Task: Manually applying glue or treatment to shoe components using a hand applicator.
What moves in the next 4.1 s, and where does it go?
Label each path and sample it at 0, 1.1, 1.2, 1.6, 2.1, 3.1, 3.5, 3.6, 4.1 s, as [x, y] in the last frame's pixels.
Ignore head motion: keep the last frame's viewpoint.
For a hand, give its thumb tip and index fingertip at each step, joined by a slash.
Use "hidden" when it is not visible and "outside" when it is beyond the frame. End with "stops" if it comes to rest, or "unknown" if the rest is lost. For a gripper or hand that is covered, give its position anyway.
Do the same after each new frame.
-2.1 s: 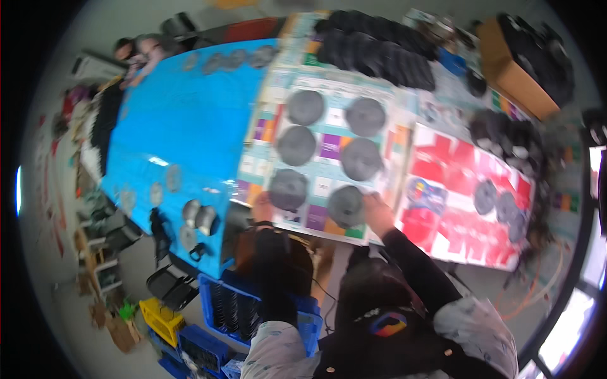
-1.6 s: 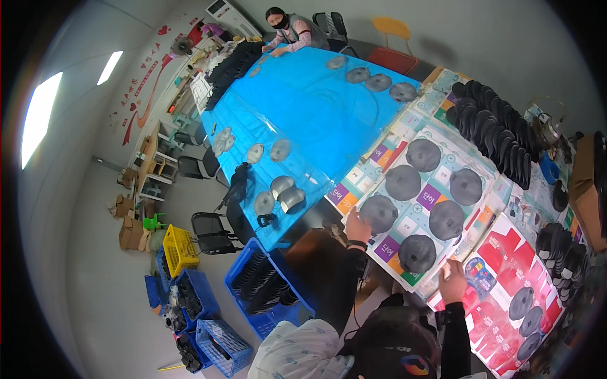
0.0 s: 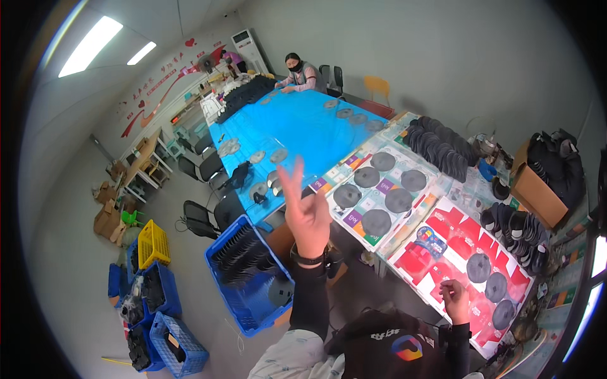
gray round fabric pad: [479, 267] [479, 267] [479, 267] [479, 267] [479, 267] [479, 267] [471, 270] [472, 270] [465, 264]
right hand: [446, 289]/[445, 287] [442, 299]/[441, 297] [439, 299]/[438, 298] [452, 309]/[451, 307] [495, 343]/[495, 341] [496, 335]/[497, 333] [502, 327]/[506, 325] [505, 326]/[510, 323] [508, 316]/[510, 315]

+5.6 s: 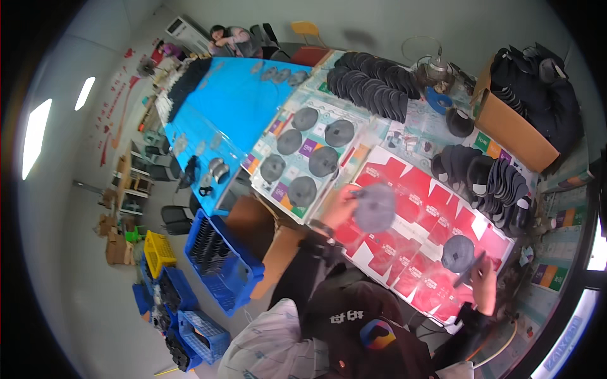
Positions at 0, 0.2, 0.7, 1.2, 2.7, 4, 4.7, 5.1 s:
gray round fabric pad: [375, 208] [306, 201] [276, 166] [293, 171] stops
gray round fabric pad: [469, 269] [403, 220] [298, 135] [311, 145] stops
left hand: [357, 203]/[359, 192] [291, 206]/[292, 199] [265, 172]/[264, 164] [284, 176]/[284, 174] [276, 233]/[275, 228] [317, 262]/[316, 259] [313, 263]/[312, 260] [219, 249]/[228, 238]
right hand: [475, 267]/[480, 266] [413, 216]/[418, 213] [308, 134]/[310, 133] [323, 148]/[322, 144] [462, 254]/[461, 255] [473, 238]/[477, 236] [471, 237]/[473, 234] [470, 245]/[471, 243]

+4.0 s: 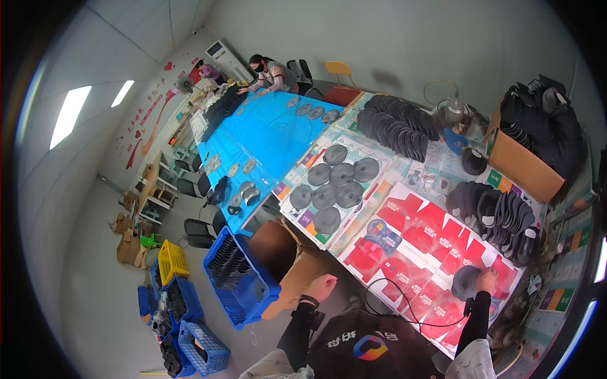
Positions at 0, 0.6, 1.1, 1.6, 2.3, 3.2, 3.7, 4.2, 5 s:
gray round fabric pad: [467, 282] [466, 282] [465, 286] [464, 285] [471, 288] [323, 242] [272, 223] [247, 210] [232, 177]
left hand: [335, 281]/[335, 279] [331, 281]/[331, 279] [245, 255]/[255, 248] [307, 304]/[310, 305] [361, 277]/[355, 291] [305, 227]/[316, 230] [266, 221]/[269, 223] [248, 219]/[249, 214] [229, 182]/[227, 177]
right hand: [484, 272]/[488, 270] [481, 270]/[484, 268] [480, 278]/[481, 276] [483, 275]/[482, 273] [482, 279]/[485, 279] [334, 232]/[334, 231] [283, 215]/[286, 213] [310, 180]/[309, 179] [337, 211]/[336, 216]

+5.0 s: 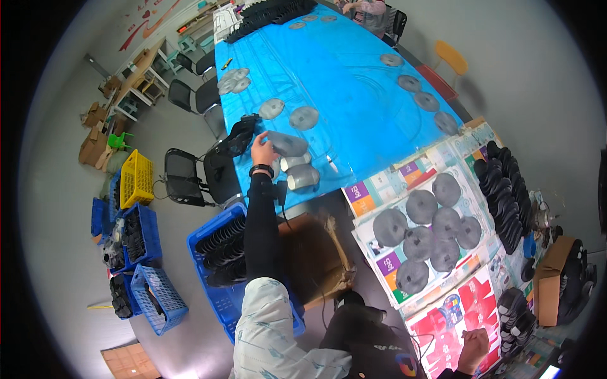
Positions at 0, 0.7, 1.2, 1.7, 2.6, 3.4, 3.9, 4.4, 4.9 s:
gray round fabric pad: [286, 144] [272, 137] stops
left hand: [270, 141]/[268, 131] [261, 147]/[258, 147] [254, 145]/[251, 146] [277, 152]/[268, 146] [350, 242]/[347, 236] [338, 235]/[337, 228] [362, 230]/[358, 225] [362, 217]/[357, 213] [370, 222]/[369, 216]
right hand: [481, 335]/[476, 338] [461, 299]/[459, 297] [449, 298]/[445, 297] [453, 304]/[451, 304] [458, 350]/[456, 350] [427, 329]/[424, 329] [413, 300]/[410, 301] [415, 282]/[418, 281] [415, 286]/[414, 286]

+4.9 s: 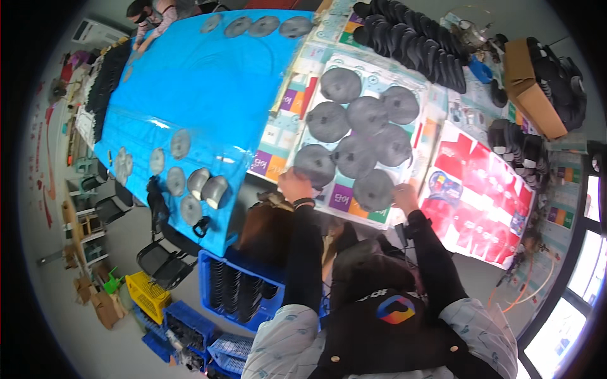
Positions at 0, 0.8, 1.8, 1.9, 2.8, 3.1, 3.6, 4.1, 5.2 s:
gray round fabric pad: [355, 155] [355, 155] [355, 155] [355, 155] [355, 155] [355, 155] [355, 155] [355, 155] [212, 74]
gray round fabric pad: [367, 115] [367, 115] [367, 115] [367, 115] [367, 115] [367, 115] [367, 115] [367, 115] [192, 79]
gray round fabric pad: [314, 166] [292, 175] [207, 149] [206, 149] [203, 158] stops
gray round fabric pad: [374, 189] [386, 204] [326, 197] [321, 197] [241, 156] [237, 164] stops
white printed cardboard sheet: [360, 137] [360, 137] [360, 137] [360, 137] [360, 137] [360, 137] [360, 137] [359, 141] [204, 80]
left hand: [299, 174]/[294, 169] [275, 181]/[273, 176] [205, 161]/[200, 159] [204, 161]/[199, 160] [204, 175]/[196, 173] [259, 200]/[255, 198] [303, 184]/[293, 178] [305, 189]/[304, 178] [205, 111]/[207, 111]
right hand: [393, 190]/[393, 189] [404, 200]/[403, 197] [367, 199]/[362, 186] [362, 198]/[356, 184] [258, 166]/[265, 162] [264, 181]/[271, 177] [498, 178]/[489, 150] unknown

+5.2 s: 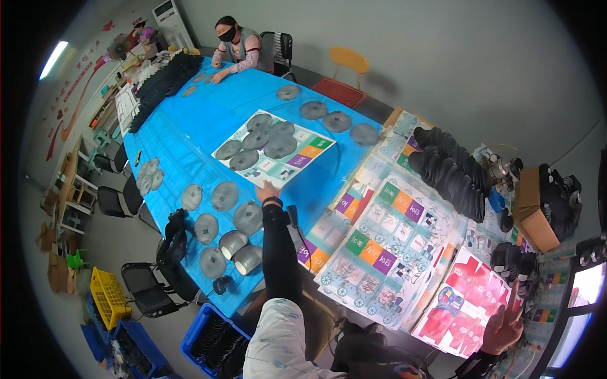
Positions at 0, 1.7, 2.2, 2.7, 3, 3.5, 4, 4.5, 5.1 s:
white printed cardboard sheet: [272, 149] [250, 131] stops
dark round fabric pad: hidden [290, 374] [288, 368] [301, 356] [300, 354] [311, 361] [502, 267] [506, 256] [517, 259]
left hand: [257, 177]/[256, 177] outside [279, 371]/[268, 371] [298, 357]/[281, 358] [307, 358]/[283, 352] [302, 364]/[301, 367] [490, 278]/[497, 270] [494, 266]/[497, 266] [524, 272]/[530, 272]
right hand: [514, 319]/[513, 317] outside outside outside outside [458, 363]/[454, 360] [482, 377]/[479, 377] outside [488, 376]/[485, 378]

